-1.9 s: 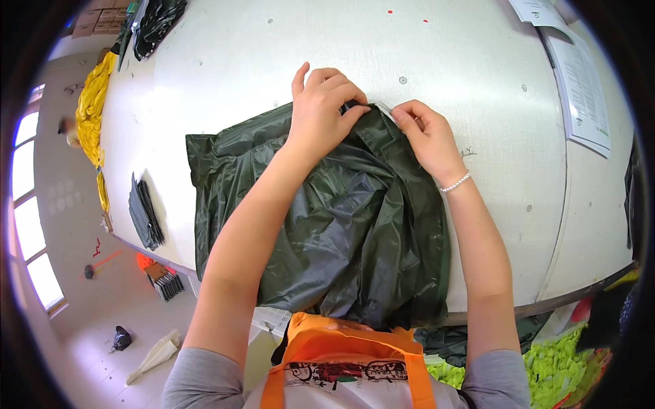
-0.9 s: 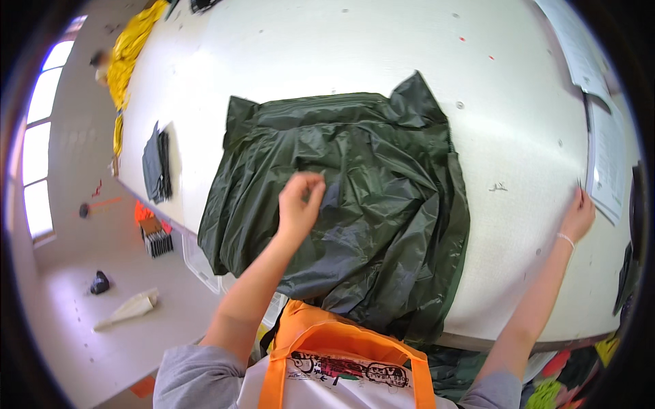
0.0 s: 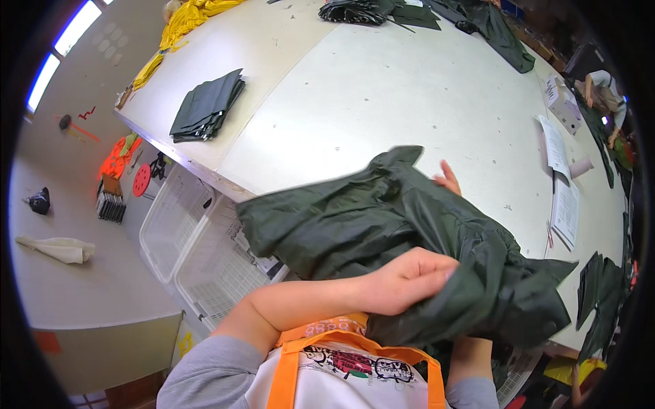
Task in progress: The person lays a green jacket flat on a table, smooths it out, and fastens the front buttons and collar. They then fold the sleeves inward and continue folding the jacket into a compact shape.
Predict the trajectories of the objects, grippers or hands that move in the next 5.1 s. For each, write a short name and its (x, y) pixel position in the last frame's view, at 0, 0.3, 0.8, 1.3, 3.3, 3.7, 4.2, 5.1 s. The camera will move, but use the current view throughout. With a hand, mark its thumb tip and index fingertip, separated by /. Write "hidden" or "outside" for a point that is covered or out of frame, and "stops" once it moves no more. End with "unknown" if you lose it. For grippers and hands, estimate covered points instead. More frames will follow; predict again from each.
dark green jacket: (420, 245) (416, 314) (413, 378) (483, 339) (399, 186) (422, 196) (415, 192) (405, 182)
left hand: (454, 280)/(455, 294) (324, 311)/(339, 284) (359, 359)/(390, 338) unknown
right hand: (446, 186)/(430, 188) (483, 276)/(497, 263) outside/(560, 408) unknown

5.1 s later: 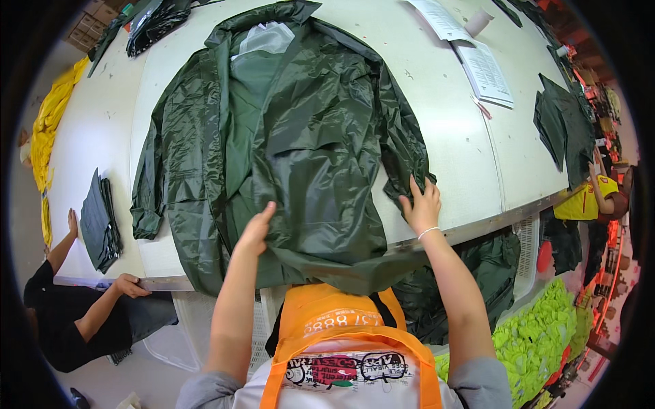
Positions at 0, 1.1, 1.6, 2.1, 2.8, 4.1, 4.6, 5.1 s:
dark green jacket: (281, 153) (272, 159) (257, 171) (250, 180) (238, 177) (249, 188) (252, 179) (244, 170)
left hand: (273, 202)/(284, 210) (220, 256)/(229, 251) (182, 248)/(187, 246) (183, 246)/(193, 238) (255, 263)/(235, 253) (246, 253)/(250, 253) (253, 243)/(242, 228) (221, 194)/(217, 178)
right hand: (406, 200)/(417, 177) (415, 203)/(419, 198) (437, 181)/(460, 172) (244, 251)/(254, 246) (247, 222)/(258, 236) (271, 246)/(272, 242) (278, 225)/(278, 210) (399, 141)/(383, 148)

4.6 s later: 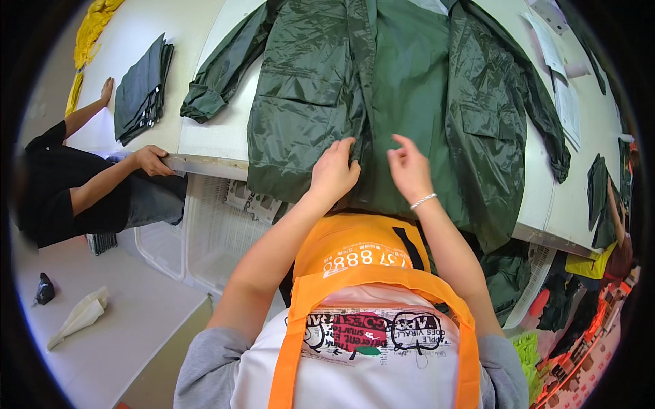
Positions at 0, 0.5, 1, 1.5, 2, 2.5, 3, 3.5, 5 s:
dark green jacket: (387, 97) (399, 83) (408, 66) (406, 48) (417, 49) (396, 92) (393, 91) (387, 81) (384, 78)
left hand: (357, 160)/(349, 140) (355, 93)/(353, 76) (394, 34)/(385, 27) outside (423, 20)/(419, 5) (359, 195)/(347, 161) (387, 157)/(379, 143) (364, 153)/(371, 146) (367, 161)/(367, 164)
right hand: (391, 153)/(394, 139) (534, 136)/(523, 135) (456, 53)/(452, 53) outside (432, 25)/(435, 19) (433, 201)/(451, 179) (431, 159)/(451, 135) (376, 157)/(384, 151) (439, 155)/(434, 148)

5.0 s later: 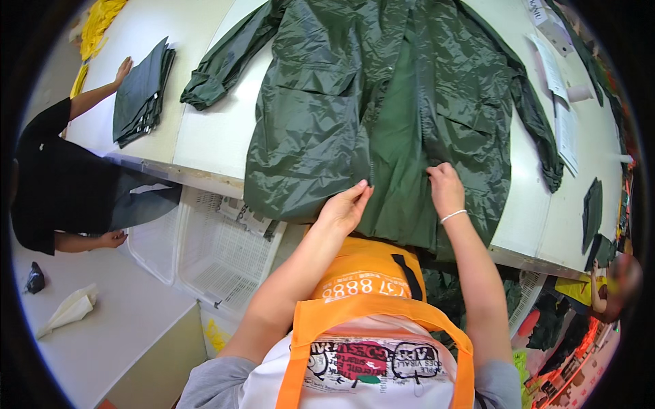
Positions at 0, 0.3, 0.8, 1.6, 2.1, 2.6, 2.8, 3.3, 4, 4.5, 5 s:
dark green jacket: (384, 97) (383, 100) (398, 113) (397, 116) (397, 114) (387, 110) (382, 123) (382, 117) (388, 98) (403, 102) (406, 96)
left hand: (361, 181)/(361, 184) (373, 178)/(376, 181) (400, 184)/(397, 190) (386, 185)/(386, 186) (389, 197)/(384, 198) (367, 230)/(366, 232) (365, 254)/(359, 254) (361, 229)/(342, 239) (396, 169)/(388, 140) (409, 52)/(396, 52) (414, 40)/(406, 43)
right hand: (434, 177)/(430, 171) (434, 186)/(436, 183) (397, 199)/(398, 199) (398, 201)/(398, 200) (395, 199)/(396, 200) (396, 156)/(395, 152) (409, 93)/(406, 91) (416, 54)/(415, 51) (410, 39)/(413, 32) (419, 56)/(422, 53) (432, 37)/(428, 33)

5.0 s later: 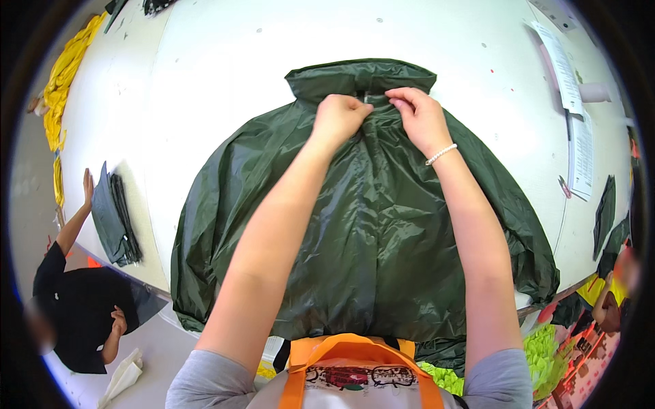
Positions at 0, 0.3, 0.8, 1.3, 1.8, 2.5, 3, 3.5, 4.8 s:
dark green jacket: (368, 220) (384, 224) (372, 230) (366, 235) (359, 235) (358, 234) (357, 234) (355, 232) (367, 229)
small pink thread snips: (564, 187) (564, 187) (558, 169) (394, 116) (442, 78) (392, 130) (388, 122) (388, 126) (540, 148)
left hand: (371, 109)/(362, 114) (356, 108)/(350, 118) (368, 100)/(358, 105) (372, 93)/(365, 98) (370, 93)/(365, 101) (367, 92)/(362, 101) (367, 92)/(359, 104) (367, 91)/(361, 102) (340, 141)/(335, 143)
right hand: (397, 101)/(391, 94) (546, 147)/(551, 137) (560, 175)/(562, 172) (381, 121)/(383, 109) (424, 79)/(421, 87) (389, 133)/(404, 125) (385, 125)/(398, 116) (386, 135)/(401, 120) (535, 146)/(539, 146)

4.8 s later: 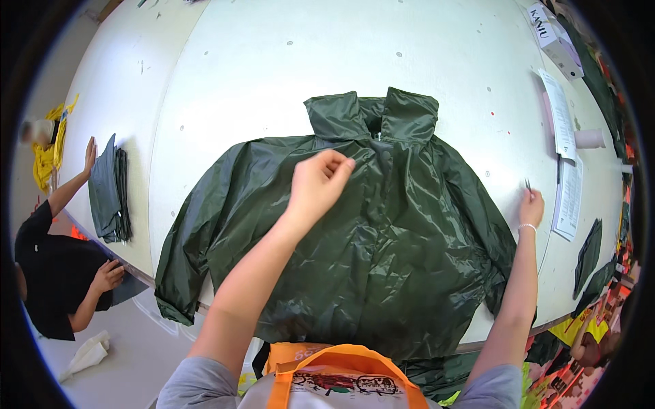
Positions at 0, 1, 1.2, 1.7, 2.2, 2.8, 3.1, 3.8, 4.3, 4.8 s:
dark green jacket: (363, 240) (354, 236) (362, 240) (364, 242) (354, 241) (353, 251) (353, 260) (358, 262) (373, 264) (358, 272)
small pink thread snips: (529, 190) (532, 213) stops
left hand: (353, 156)/(347, 158) (382, 163)/(362, 164) (371, 161)/(359, 162) (378, 150)/(375, 160) (375, 160)/(373, 158) (378, 250)/(358, 250) (358, 246)/(349, 249) (363, 237)/(355, 247) (333, 255)/(337, 245) (277, 283)/(270, 267)
right hand: (524, 188)/(529, 189) (389, 164)/(401, 156) (388, 158)/(393, 158) (387, 160)/(390, 158) (380, 170)/(386, 163) (390, 187)/(403, 178) (369, 257)/(381, 239) (363, 255)/(369, 249) (362, 249)/(368, 247) (363, 244)/(369, 246)

